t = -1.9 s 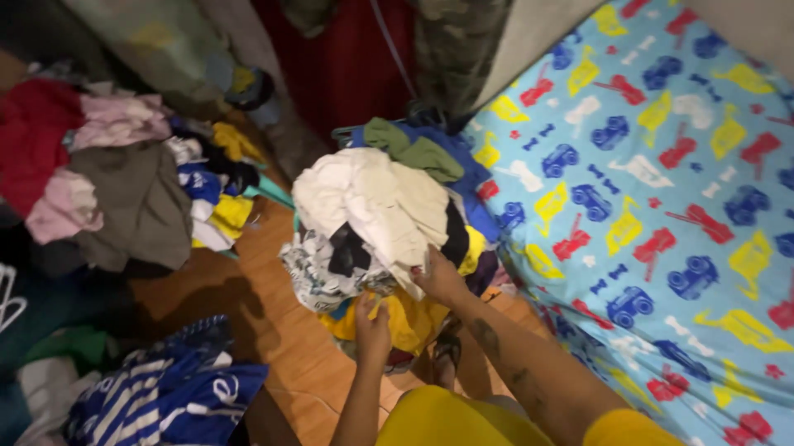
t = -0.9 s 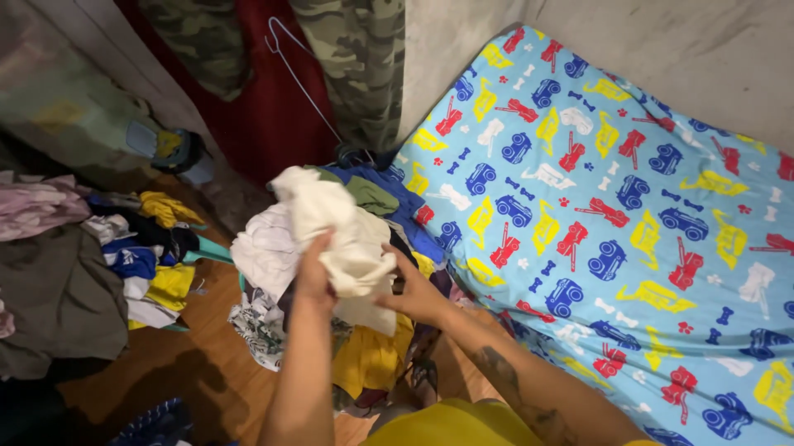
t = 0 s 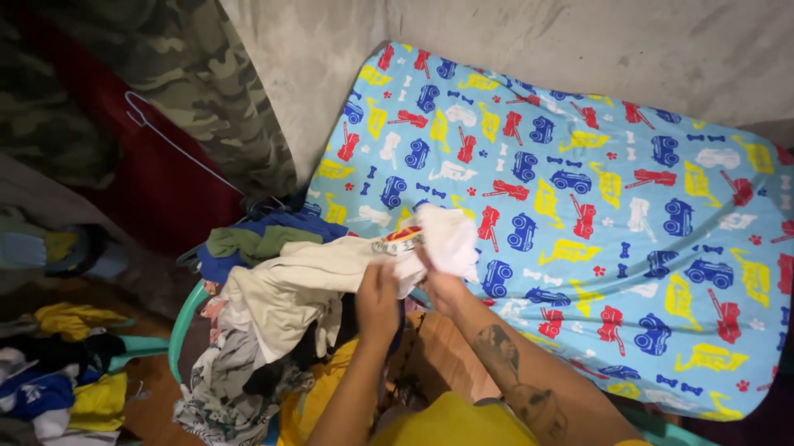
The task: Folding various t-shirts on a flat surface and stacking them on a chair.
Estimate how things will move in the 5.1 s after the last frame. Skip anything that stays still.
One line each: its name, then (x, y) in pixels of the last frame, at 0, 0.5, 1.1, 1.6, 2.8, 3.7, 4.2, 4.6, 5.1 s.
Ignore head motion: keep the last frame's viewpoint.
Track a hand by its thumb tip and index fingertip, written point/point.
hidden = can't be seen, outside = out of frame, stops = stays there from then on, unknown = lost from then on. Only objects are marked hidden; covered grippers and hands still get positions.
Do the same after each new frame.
white t-shirt with round red logo: (416, 248) (460, 208) (727, 188) (611, 250) (551, 291) (558, 271) (552, 225) (567, 198) (567, 235)
cream t-shirt with black sleeves: (292, 310) (289, 294) (254, 296) (311, 304) stops
left hand: (393, 269)/(394, 268) (316, 266)/(303, 278) (303, 267)/(260, 276) (527, 230)/(494, 197) (433, 209)/(424, 211) (415, 194)/(412, 195) (416, 99)/(408, 106) (476, 184)/(454, 171) (420, 289)/(431, 277)
right hand: (417, 250)/(411, 243) (565, 176)/(542, 163) (593, 219)/(598, 218) (666, 291)/(702, 282) (688, 287)/(685, 289) (745, 249)/(758, 245) (737, 200)/(743, 206) (691, 266)/(722, 266) (706, 362)/(684, 365)

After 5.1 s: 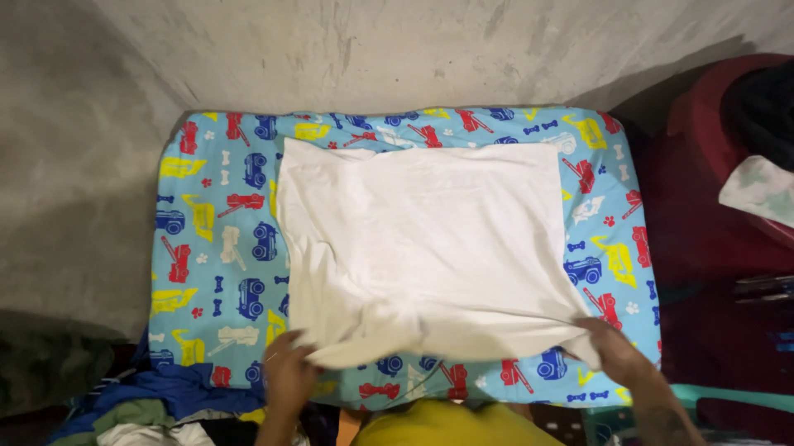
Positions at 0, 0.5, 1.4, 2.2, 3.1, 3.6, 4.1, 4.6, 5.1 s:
white t-shirt with round red logo: (428, 251) (429, 271) (428, 277) (426, 284) (433, 303) (457, 310) (464, 313) (448, 313) (440, 311)
left hand: (306, 365)/(313, 347) (296, 370)/(268, 374) (277, 402)/(283, 394) (253, 356)/(253, 364) (264, 361)/(258, 367) (315, 344)/(295, 336) (322, 346)/(307, 342) (341, 341)/(327, 322) (305, 322)/(296, 316)
right hand: (576, 319)/(566, 324) (575, 367)/(580, 376) (597, 393)/(589, 370) (625, 329)/(623, 326) (586, 344)/(613, 349) (399, 353)/(400, 353) (398, 363)/(413, 323) (518, 351)/(517, 333) (585, 325)/(589, 315)

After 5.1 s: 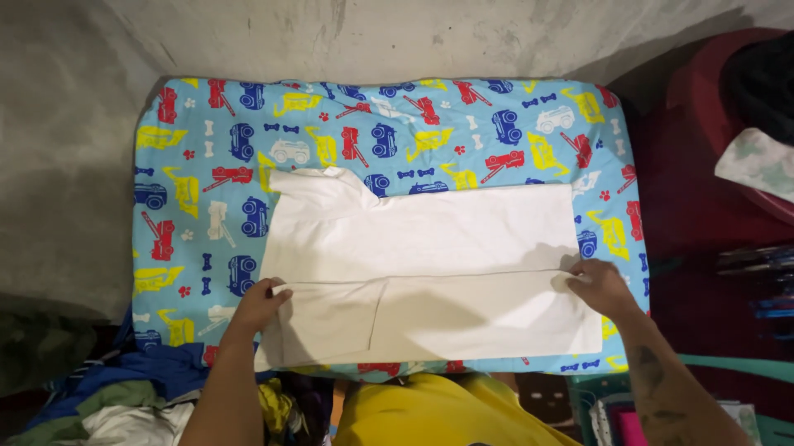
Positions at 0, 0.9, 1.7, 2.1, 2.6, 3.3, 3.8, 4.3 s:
white t-shirt with round red logo: (424, 275) (426, 261) (433, 303) (431, 323) (438, 335) (444, 336) (447, 342) (437, 338)
left hand: (290, 291)/(282, 286) (281, 243)/(252, 224) (257, 335)/(256, 324) (281, 371)/(272, 361) (280, 366)/(275, 364) (295, 366)/(285, 362) (282, 368)/(262, 362) (380, 350)/(355, 319)
right hand: (568, 281)/(572, 273) (545, 208)/(551, 178) (597, 314)/(595, 305) (578, 349)/(571, 327) (357, 343)/(365, 328) (347, 333)/(352, 313) (363, 319)/(366, 306) (565, 319)/(594, 300)

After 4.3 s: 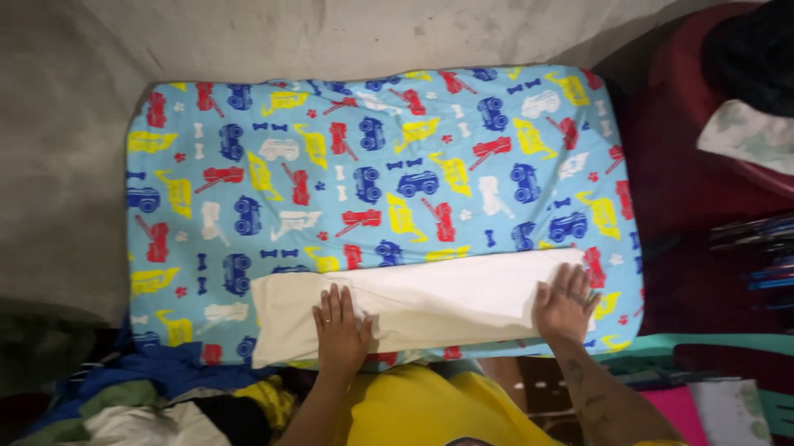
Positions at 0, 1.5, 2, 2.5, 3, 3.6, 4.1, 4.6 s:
white t-shirt with round red logo: (422, 304) (361, 309) (337, 305) (337, 322) (314, 305) (344, 283) (390, 271) (388, 277)
left hand: (369, 318)/(343, 289) (445, 316)/(423, 285) (355, 302)/(347, 286) (373, 314)/(345, 285) (296, 297)/(292, 293) (301, 285)/(295, 282) (366, 310)/(358, 313) (369, 305)/(347, 292)
right hand: (542, 282)/(569, 262) (460, 298)/(469, 296) (373, 336)/(371, 282) (404, 315)/(414, 303) (317, 301)/(309, 304) (374, 283)/(380, 278) (432, 289)/(437, 289) (422, 272)/(435, 258)

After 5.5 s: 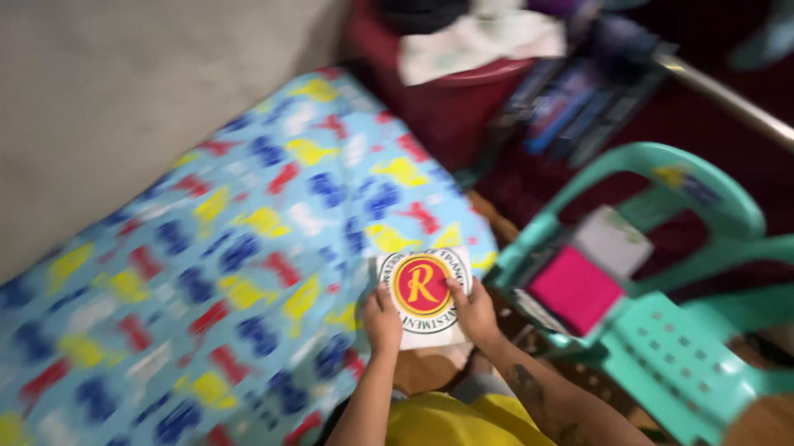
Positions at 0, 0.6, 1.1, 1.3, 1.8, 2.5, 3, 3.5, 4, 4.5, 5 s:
white t-shirt with round red logo: (423, 295) (707, 227) (702, 206) (690, 209) (565, 262) stops
cream t-shirt with black sleeves: outside outside outside outside outside outside outside outside outside outside (235, 437)
left hand: (380, 285)/(385, 290) (600, 256)/(596, 242) (603, 240)/(596, 225) (590, 241)/(584, 236) (585, 231)/(573, 223) (348, 359)/(327, 356) outside outside outside outside outside
right hand: (451, 281)/(450, 277) (648, 285)/(649, 279) (652, 263)/(661, 264) (648, 259)/(657, 251) (647, 265)/(671, 268) (458, 290)/(457, 267) (307, 437)/(296, 431) outside outside (300, 398)/(283, 404) (308, 416)/(300, 402)

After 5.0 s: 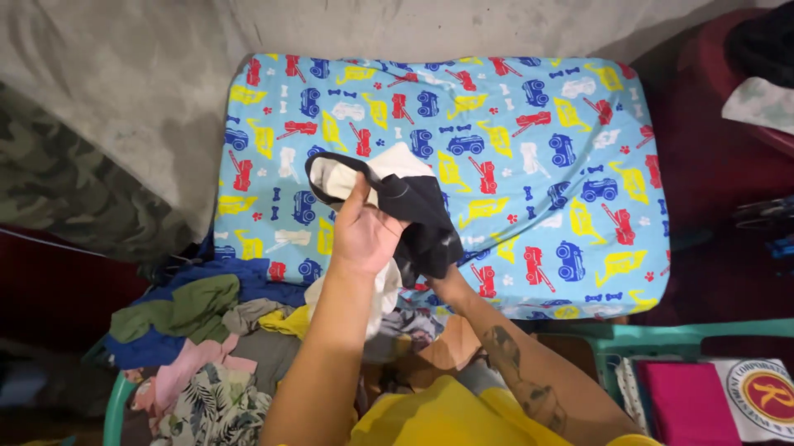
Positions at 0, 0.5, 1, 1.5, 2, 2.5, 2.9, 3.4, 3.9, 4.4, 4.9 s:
cream t-shirt with black sleeves: (387, 229) (412, 220) (535, 150) (490, 133) (490, 133) (490, 133) (490, 133) (490, 133) (490, 133) (490, 133) (517, 170)
grey printed t-shirt: (407, 332) (407, 332) (407, 332) (407, 332) (407, 332) (388, 300) (380, 298) (349, 300) (277, 292) (223, 273) (294, 254)
left hand: (358, 177)/(388, 168) (351, 152)/(381, 142) (358, 151)/(401, 144) (366, 287)/(381, 283) (382, 342)/(379, 336) (383, 349)/(386, 346) (378, 347)/(380, 347) (393, 348)/(361, 321) (258, 315)/(238, 305) (191, 260)/(140, 276) (472, 186)/(462, 136)
right hand: (422, 270)/(421, 260) (480, 238)/(472, 228) (538, 149)/(553, 114) (462, 270)/(455, 256) (421, 333)/(414, 327) (394, 337)/(391, 325) (398, 324)/(397, 329) (395, 332)/(383, 325) (395, 283)/(376, 274) (490, 201)/(486, 191) (623, 161)/(636, 168)

